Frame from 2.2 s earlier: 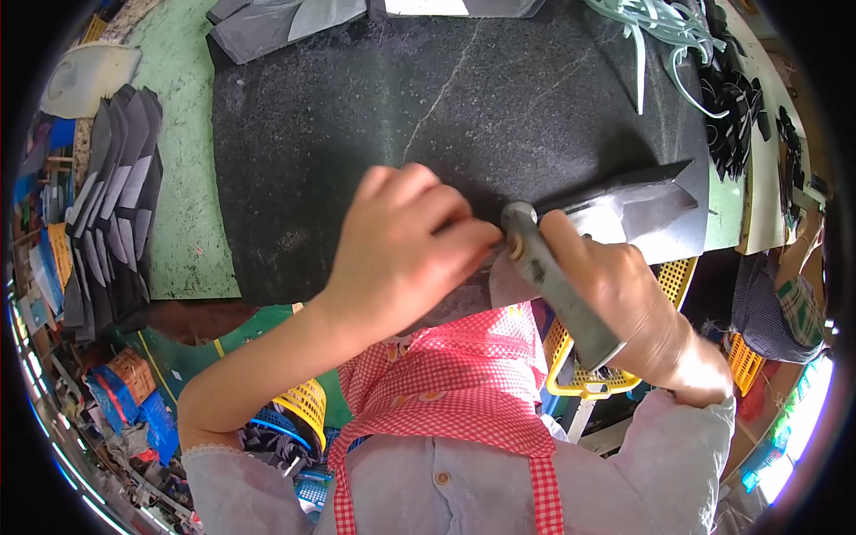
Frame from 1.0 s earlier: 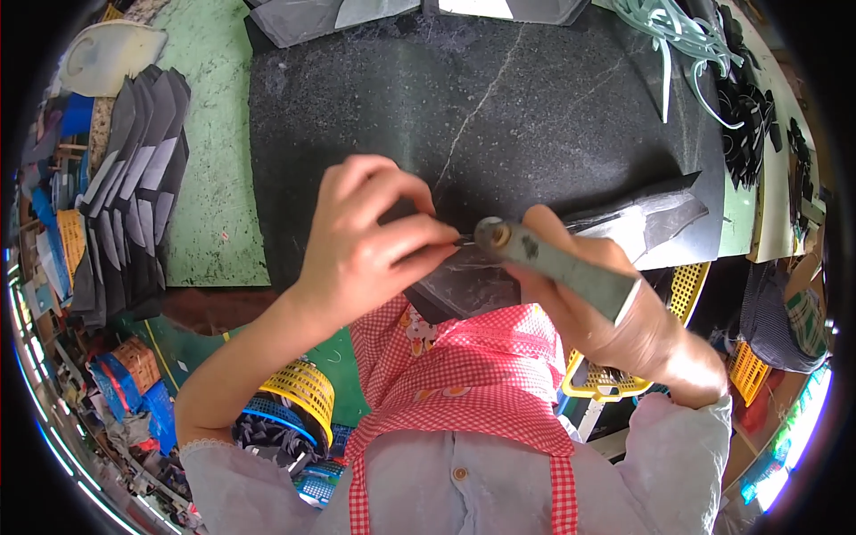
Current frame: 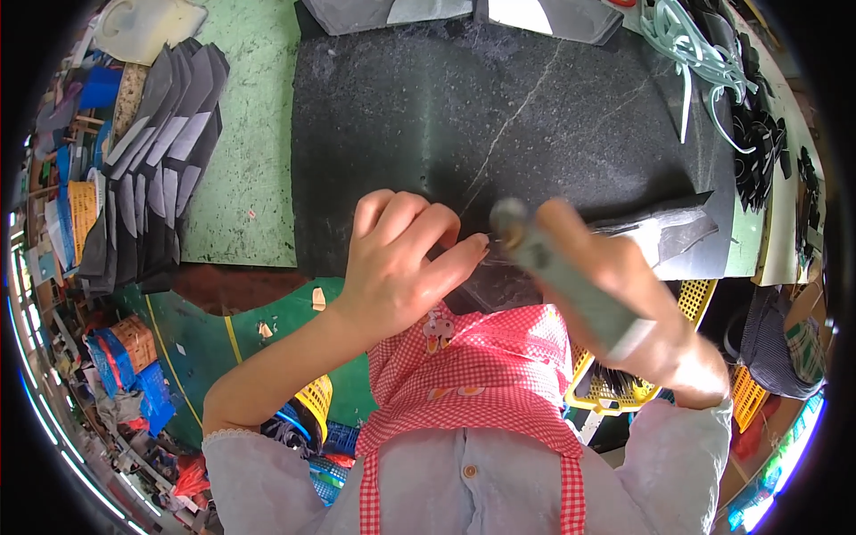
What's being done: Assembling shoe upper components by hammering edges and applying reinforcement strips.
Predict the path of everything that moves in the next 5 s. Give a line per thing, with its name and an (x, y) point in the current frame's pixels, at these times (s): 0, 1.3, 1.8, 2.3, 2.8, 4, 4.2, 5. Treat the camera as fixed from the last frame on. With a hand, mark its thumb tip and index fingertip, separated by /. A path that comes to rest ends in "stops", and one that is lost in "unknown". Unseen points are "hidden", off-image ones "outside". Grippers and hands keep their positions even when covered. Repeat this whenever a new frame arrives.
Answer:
metal hammer with wooden handle: (568, 278) (542, 58) (610, 48) (615, 281) (628, 246) (559, 255) (539, 269) (610, 264)
black and grey shoe upper: (568, 257) (130, 166) stops
black and grey shoe upper: (475, 13) (453, 77) (307, 309) (447, 270) (447, 274) (418, 266) (417, 267) (504, 256)
left hand: (460, 260)/(473, 246) (487, 202)/(462, 162) (390, 267)/(383, 246) (521, 227)/(537, 204) (519, 232)/(530, 221) (474, 247)/(470, 234) (471, 248)/(468, 241) (512, 239)/(524, 224)
right hand: (539, 283)/(536, 241) (488, 101)/(500, 69) (590, 46)/(605, 37) (581, 287)/(587, 265) (586, 252)/(594, 233) (534, 265)/(531, 239) (524, 272)/(526, 240) (588, 263)/(598, 243)

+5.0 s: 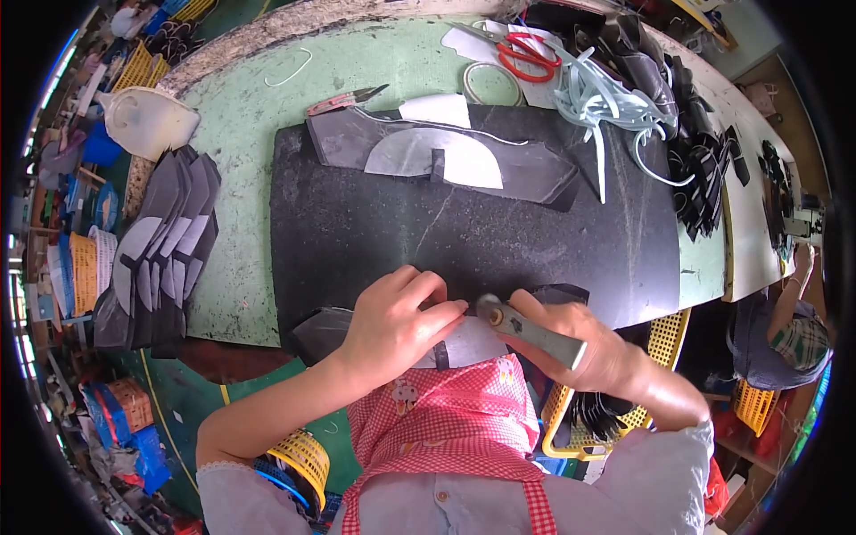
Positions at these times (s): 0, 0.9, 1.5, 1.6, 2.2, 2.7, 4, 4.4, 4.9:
metal hammer with wooden handle: (532, 332) (547, 313) (510, 330) (508, 329) (498, 314) (473, 319) (420, 307) (447, 324) (468, 304)
black and grey shoe upper: (441, 337) (433, 346) (433, 345) (431, 344) (441, 341) (433, 344) (417, 348) (446, 353) (453, 336)
left hand: (450, 322)/(456, 309) (429, 330)/(431, 318) (417, 327)/(415, 315) (420, 327)/(414, 321) (429, 325)/(432, 316) (415, 324)/(415, 313) (373, 323)/(368, 314) (404, 303)/(400, 291) (403, 323)/(402, 314)
right hand: (512, 334)/(519, 316) (505, 330)/(511, 314) (485, 338)/(483, 320) (486, 340)/(483, 322) (479, 330)/(481, 317) (453, 339)/(452, 327) (415, 333)/(395, 318) (436, 339)/(417, 323) (447, 331)/(446, 315)

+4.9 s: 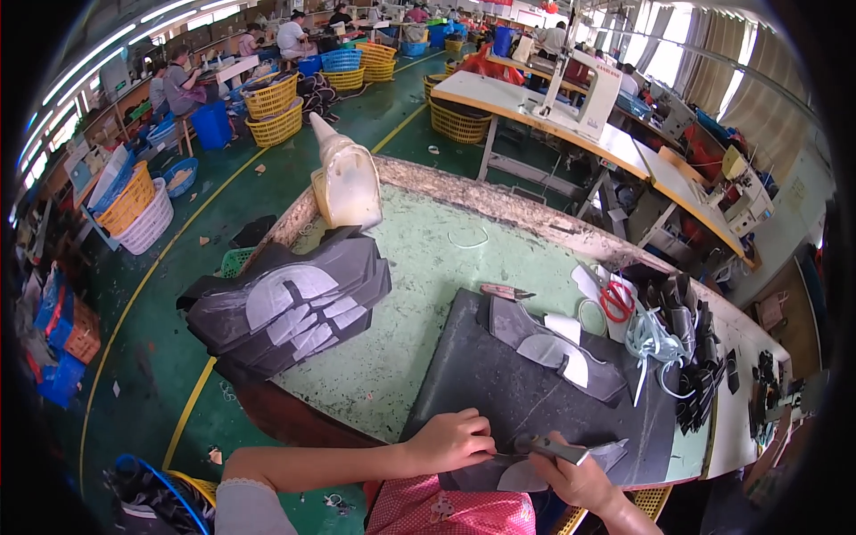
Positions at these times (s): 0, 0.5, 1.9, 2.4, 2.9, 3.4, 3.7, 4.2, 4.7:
metal hammer with wooden handle: (552, 449) (525, 467) (504, 472) (538, 415) (585, 355) (570, 374) (572, 337) (596, 503) (585, 488)
black and grey shoe upper: (524, 472) (529, 474) (525, 472) (537, 471) (305, 274) hidden hidden hidden hidden
black and grey shoe upper: (559, 357) (559, 357) (559, 357) (559, 357) (559, 357) (461, 452) (449, 451) (461, 463) (474, 470)
small white sheet: (563, 326) (563, 326) (563, 326) (563, 326) (563, 326) (563, 326) (562, 335) (576, 530) hidden
left hand: (488, 456)/(492, 449) (468, 459)/(476, 450) (454, 461)/(457, 455) (523, 496)/(552, 471) (291, 315)/(308, 283) (476, 449)/(474, 430) (468, 452)/(472, 426) (519, 457)/(527, 447) (530, 457)/(545, 449)
right hand: (531, 465)/(534, 454) (507, 474)/(508, 462) (493, 465)/(499, 453) (515, 427)/(522, 418) (579, 361)/(592, 347) (548, 388)/(563, 370) (560, 335)/(565, 321) (583, 523)/(581, 507) (566, 492)/(573, 484)

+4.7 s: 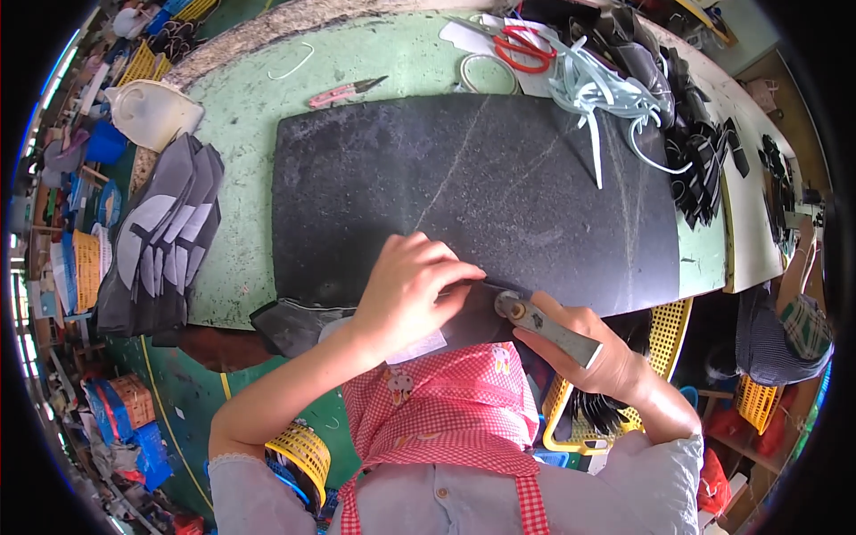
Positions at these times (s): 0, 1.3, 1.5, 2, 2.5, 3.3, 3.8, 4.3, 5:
metal hammer with wooden handle: (548, 329) (500, 326) (511, 310) (483, 316) (502, 295) (511, 333) (474, 334) (436, 346) (385, 348)
black and grey shoe upper: (388, 330) (373, 338) (373, 338) (367, 338) (388, 336) (436, 324) (428, 334) (422, 348) (404, 349)
left hand: (459, 292)/(473, 276) (436, 308)/(439, 299) (433, 316)/(441, 304) (411, 323)/(417, 312) (413, 315)/(414, 308) (430, 313)/(438, 294) (399, 324)/(404, 310) (373, 338)/(375, 327) (334, 333)/(335, 325)
right hand: (520, 339)/(530, 324) (490, 312)/(492, 298) (485, 323)/(487, 297) (474, 328)/(470, 297) (479, 310)/(481, 289) (504, 327)/(503, 295) (470, 336)/(464, 303) (439, 348)/(429, 320) (392, 356)/(379, 328)

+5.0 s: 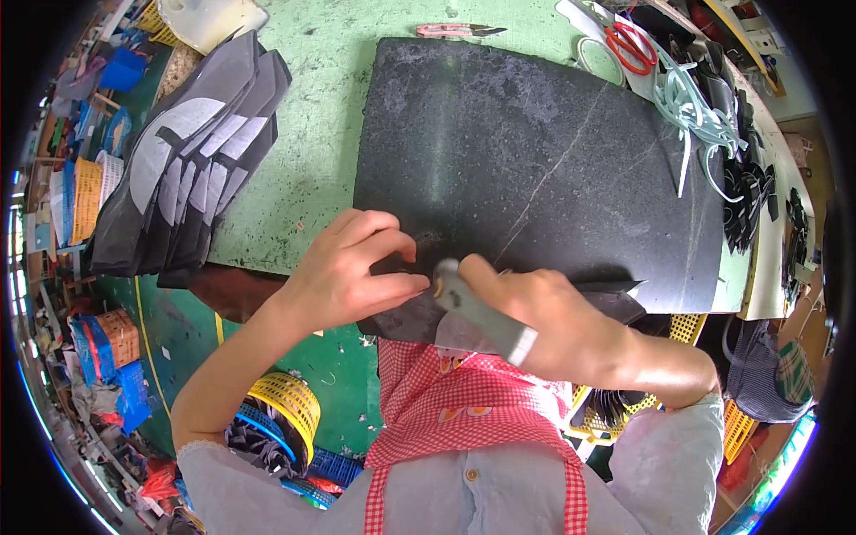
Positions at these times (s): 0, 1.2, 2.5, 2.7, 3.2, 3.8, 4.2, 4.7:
metal hammer with wooden handle: (484, 313) (579, 299) (650, 241) (715, 238) (714, 272) stops
black and grey shoe upper: (495, 316) (589, 278) (609, 261) (603, 273) (178, 139) (184, 149) outside (486, 19)
stack of black and grey shoe uppers: (191, 163) (191, 163) (191, 163) (191, 163) (212, 141) (224, 123) outside (471, 4)
left hand: (409, 288)/(417, 280) (492, 277)/(503, 264) (553, 311)/(579, 282) (587, 269)/(628, 234) (197, 175)/(164, 119) (199, 176)/(160, 127) outside (481, 65)/(515, 25)
right hand: (483, 322)/(479, 289) (558, 301)/(561, 279) (607, 255)/(609, 230) (703, 240)/(711, 224) (664, 203)/(660, 182) (249, 147)/(254, 157) (474, 7)/outside unknown

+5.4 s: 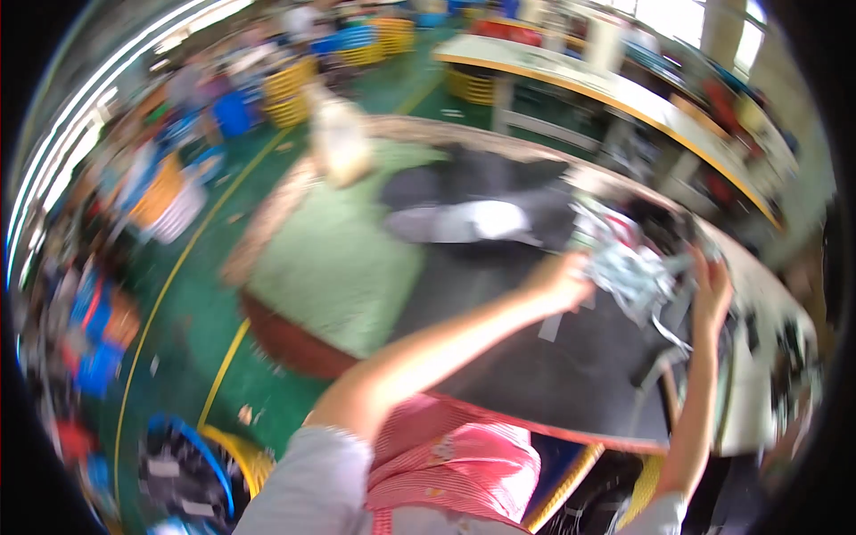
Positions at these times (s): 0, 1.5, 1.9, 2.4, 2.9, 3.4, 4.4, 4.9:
black and grey shoe upper: (479, 214) (489, 210) (498, 318) (519, 376) (518, 374) (515, 385) (518, 376) (519, 385)
bundle of pale blue strips: (629, 272) (676, 326) stops
single pale reinforcement strip: hidden (623, 329) (617, 386) (499, 383) (497, 374) (522, 383) (523, 380) hidden
left hand: (587, 284)/(595, 258) (472, 237)/(501, 197) (514, 327)/(535, 307) (446, 404)/(472, 391) (453, 407)/(473, 385) (458, 411)/(475, 381) (509, 422)/(528, 404) (503, 370)/(517, 363)
right hand: (691, 257)/(690, 255) (624, 341)/(615, 351) (613, 385)/(610, 373) (502, 386)/(508, 379) (493, 370)/(503, 362) (565, 390)/(571, 382) (568, 392)/(587, 343) (553, 395)/(546, 378)

